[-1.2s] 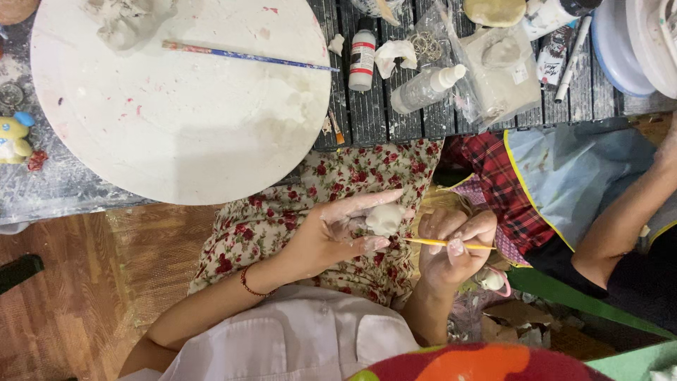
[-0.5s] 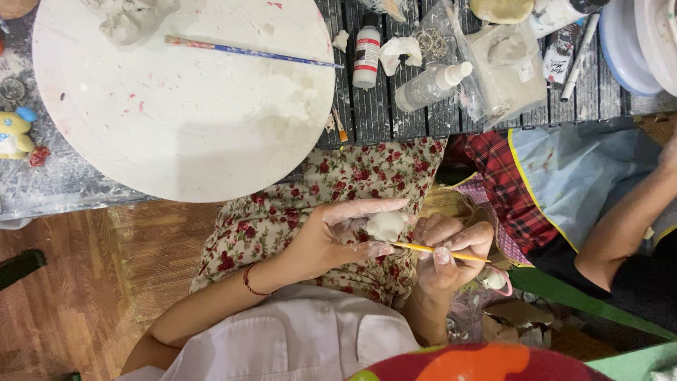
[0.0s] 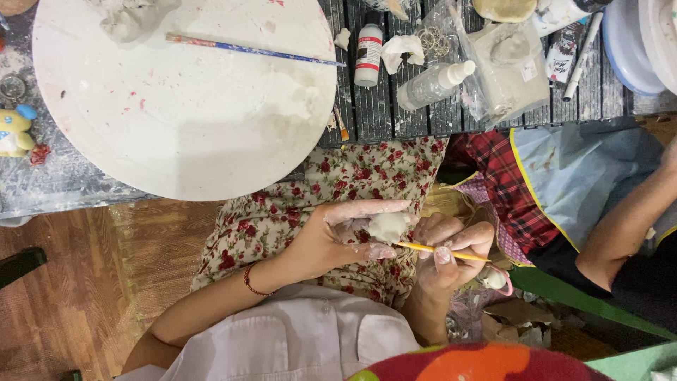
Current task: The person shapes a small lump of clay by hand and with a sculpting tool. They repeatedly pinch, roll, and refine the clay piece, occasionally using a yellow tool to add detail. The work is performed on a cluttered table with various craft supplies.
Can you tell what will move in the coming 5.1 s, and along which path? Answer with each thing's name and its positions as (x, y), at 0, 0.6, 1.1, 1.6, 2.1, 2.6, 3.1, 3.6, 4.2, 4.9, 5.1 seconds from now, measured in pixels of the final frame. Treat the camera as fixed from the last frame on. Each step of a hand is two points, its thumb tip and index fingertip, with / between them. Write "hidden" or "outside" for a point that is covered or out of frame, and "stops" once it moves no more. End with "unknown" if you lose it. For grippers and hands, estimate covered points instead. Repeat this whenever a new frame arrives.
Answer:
small gray clay figure: (388, 226) (388, 227) (383, 229) (386, 229) (388, 228) (387, 228) (385, 227) (387, 221) (393, 219) (430, 146) (514, 100)
yellow sculpting tool: (441, 252) (441, 252) (438, 255) (439, 255) (443, 256) (443, 252) (439, 250) (442, 245) (451, 251) (493, 229) (548, 209)
left hand: (387, 257)/(404, 205) (387, 256)/(405, 205) (380, 258)/(398, 209) (384, 258)/(400, 208) (386, 257)/(403, 208) (384, 258)/(403, 208) (383, 254)/(400, 203) (377, 240)/(397, 194) (370, 216)/(397, 191) (406, 157)/(434, 108) (469, 108)/(506, 50)
right hand: (441, 247)/(456, 243) (439, 247)/(456, 243) (437, 251)/(454, 247) (436, 251)/(455, 246) (441, 251)/(461, 248) (445, 248)/(460, 243) (441, 244)/(457, 240) (446, 239)/(459, 236) (459, 246)/(466, 243) (508, 250)/(505, 224) (527, 207)/(530, 188)

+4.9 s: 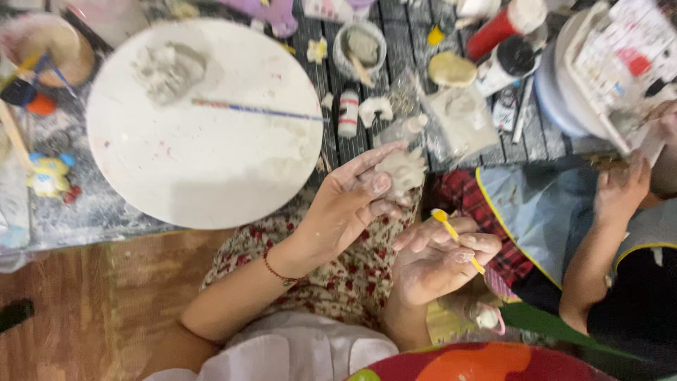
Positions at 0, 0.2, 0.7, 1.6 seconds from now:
small gray clay figure: (401, 175) (452, 137) (449, 145) (446, 154)
yellow sculpting tool: (458, 239) (500, 223) (450, 216) (455, 227)
left hand: (383, 182)/(402, 147) (421, 142)/(444, 105) (430, 147)/(451, 112) (424, 164)/(454, 126)
right hand: (470, 254)/(467, 236) (483, 221)/(485, 207) (586, 148)/(594, 144) (612, 141)/(618, 134)

